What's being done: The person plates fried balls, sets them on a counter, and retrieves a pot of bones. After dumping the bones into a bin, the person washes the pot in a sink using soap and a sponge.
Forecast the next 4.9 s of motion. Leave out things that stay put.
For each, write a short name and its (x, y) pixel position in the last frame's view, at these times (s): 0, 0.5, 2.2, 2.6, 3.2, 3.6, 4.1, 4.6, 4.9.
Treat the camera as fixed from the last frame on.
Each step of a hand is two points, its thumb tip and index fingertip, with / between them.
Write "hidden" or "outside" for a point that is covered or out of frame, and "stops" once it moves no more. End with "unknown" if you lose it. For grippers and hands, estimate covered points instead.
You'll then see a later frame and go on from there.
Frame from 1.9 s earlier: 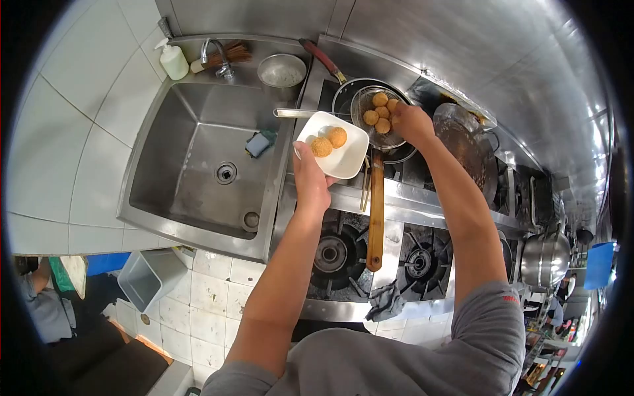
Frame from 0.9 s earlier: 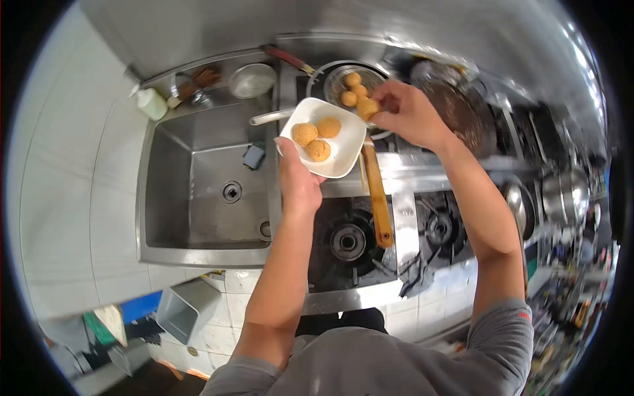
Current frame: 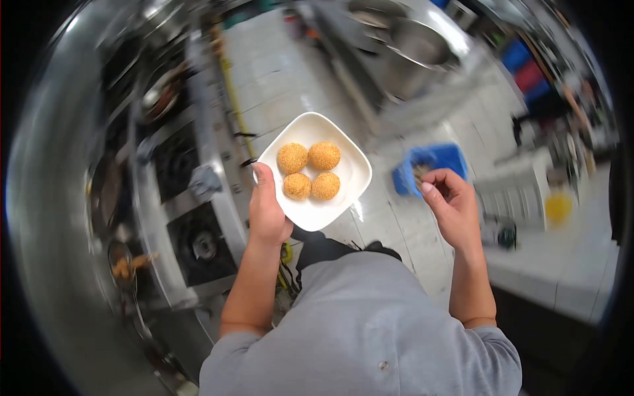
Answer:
white square bowl: (312, 171) (511, 219) (563, 148) hidden hidden hidden hidden hidden hidden
golden fried ball: (296, 186) (504, 228) hidden hidden hidden hidden hidden hidden hidden
left hand: (255, 163)/(292, 145) (509, 202)/(506, 209) (560, 136)/(558, 141) (550, 162)/(548, 161) (447, 343)/(444, 339) (403, 331)/(401, 331) (302, 224)/(296, 220) (317, 16)/(314, 21) outside
right hand: (425, 186)/(425, 184) (511, 234)/(516, 233) (501, 247)/(498, 248) (461, 225)/(454, 224) (412, 242)/(411, 240) (386, 184)/(386, 183) (413, 145)/(416, 149) (412, 181)/(411, 189) (383, 182)/(380, 193)

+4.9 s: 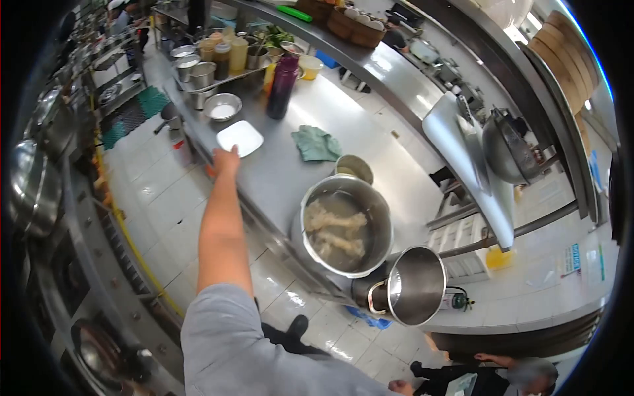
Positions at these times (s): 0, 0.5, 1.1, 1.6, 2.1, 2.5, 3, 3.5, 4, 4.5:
white square bowl: (240, 139) (249, 204) outside hidden hidden hidden hidden hidden outside (449, 351)
left hand: (236, 146)/(219, 150) (248, 226)/(250, 225) outside unknown
right hand: (388, 381)/(388, 386) (379, 363)/(380, 367) outside unknown

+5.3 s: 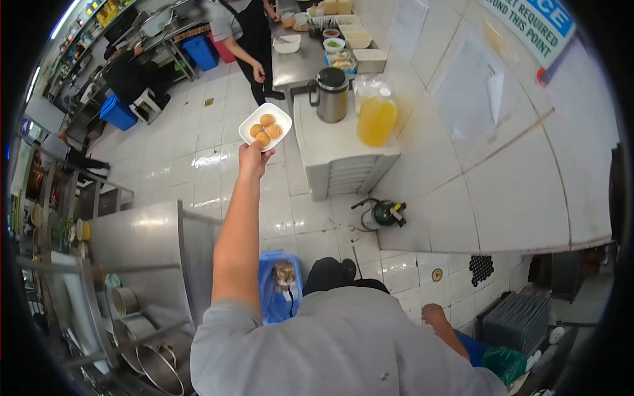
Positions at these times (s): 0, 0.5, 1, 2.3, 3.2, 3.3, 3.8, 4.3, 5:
white square bowl: (266, 127) (295, 64) hidden hidden hidden hidden hidden hidden hidden
left hand: (260, 147)/(261, 141) (286, 74)/(288, 72) (297, 92)/(295, 92) (397, 363)/(399, 362) outside outside outside outside (110, 322)/(109, 316)
right hand: (423, 309)/(421, 309) (404, 302)/(402, 303) (366, 319)/(364, 323) (274, 379)/(271, 373) (233, 386)/(233, 381) outside/(220, 392) (204, 395)/(204, 391) outside/(161, 395) (143, 371)/(147, 372)

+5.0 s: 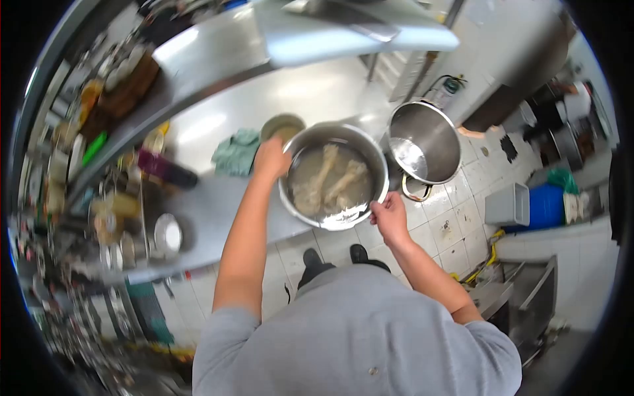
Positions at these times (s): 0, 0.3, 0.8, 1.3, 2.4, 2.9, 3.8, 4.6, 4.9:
aluminium cooking pot: (333, 176) (333, 192) (382, 257) (476, 262) (553, 264) (559, 267) (562, 273) (568, 278) (569, 278)
left hand: (287, 150)/(281, 147) (285, 173)/(280, 172) (337, 243)/(337, 242) (464, 234)/(463, 234) (566, 243)/(566, 241) (574, 257)/(573, 256) (579, 270)/(577, 268) (575, 276)/(577, 269) (575, 277)/(577, 270)
right hand: (372, 202)/(378, 199) (377, 215)/(383, 216) (426, 271)/(428, 271) (496, 288)/(497, 289) (548, 288)/(548, 290) (551, 287)/(549, 287) (550, 294)/(548, 293) (553, 287)/(552, 284) (552, 287)/(552, 279)

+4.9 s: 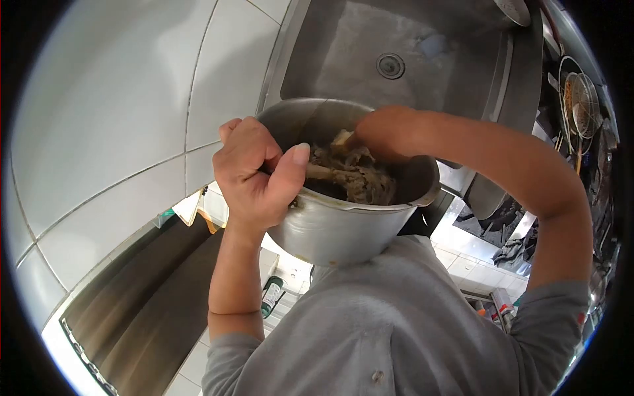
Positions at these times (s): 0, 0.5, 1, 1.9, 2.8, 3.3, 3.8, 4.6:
aluminium cooking pot: (342, 181) (349, 171) (352, 163) (356, 163) (348, 271) (331, 250) (358, 315) (368, 337)
left hand: (304, 149)/(269, 171) (322, 118)/(280, 141) (327, 102)/(286, 124) (331, 81)/(292, 107) (338, 315)/(317, 298) (336, 286)/(335, 259) (355, 346)/(372, 326) (364, 354)/(379, 337)
right hand: (384, 150)/(354, 147) (383, 152)/(353, 148) (376, 145)/(367, 141) (376, 122)/(352, 129) (325, 288)/(345, 281) (268, 249)/(277, 262) (327, 301)/(329, 281) (329, 301)/(332, 289)

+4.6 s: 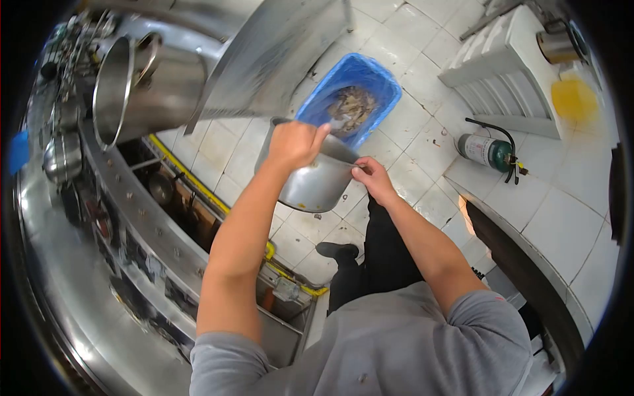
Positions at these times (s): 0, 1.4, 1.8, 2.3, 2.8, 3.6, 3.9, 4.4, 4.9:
aluminium cooking pot: (311, 170) (222, 391) (236, 373) (243, 363) stops
white soap pump bottle: (268, 357) (268, 357) (268, 357) (268, 357) (268, 357) (244, 395) (241, 384) (224, 383) (222, 383)
left hand: (327, 129)/(310, 142) (216, 393)/(226, 392) (232, 366)/(239, 366) (242, 355)/(249, 355) (218, 368)/(218, 368) (237, 391)/outside (237, 382)/(240, 383) (233, 375)/(227, 372) (230, 373)/(224, 376)
right hand: (353, 170)/(354, 165) (214, 375)/(213, 371) (218, 371)/(219, 367) (229, 386)/(231, 383) (212, 388)/(212, 386) (229, 387)/(233, 385) (229, 390)/(230, 388) (227, 384)/(213, 384) (225, 384)/(213, 385)

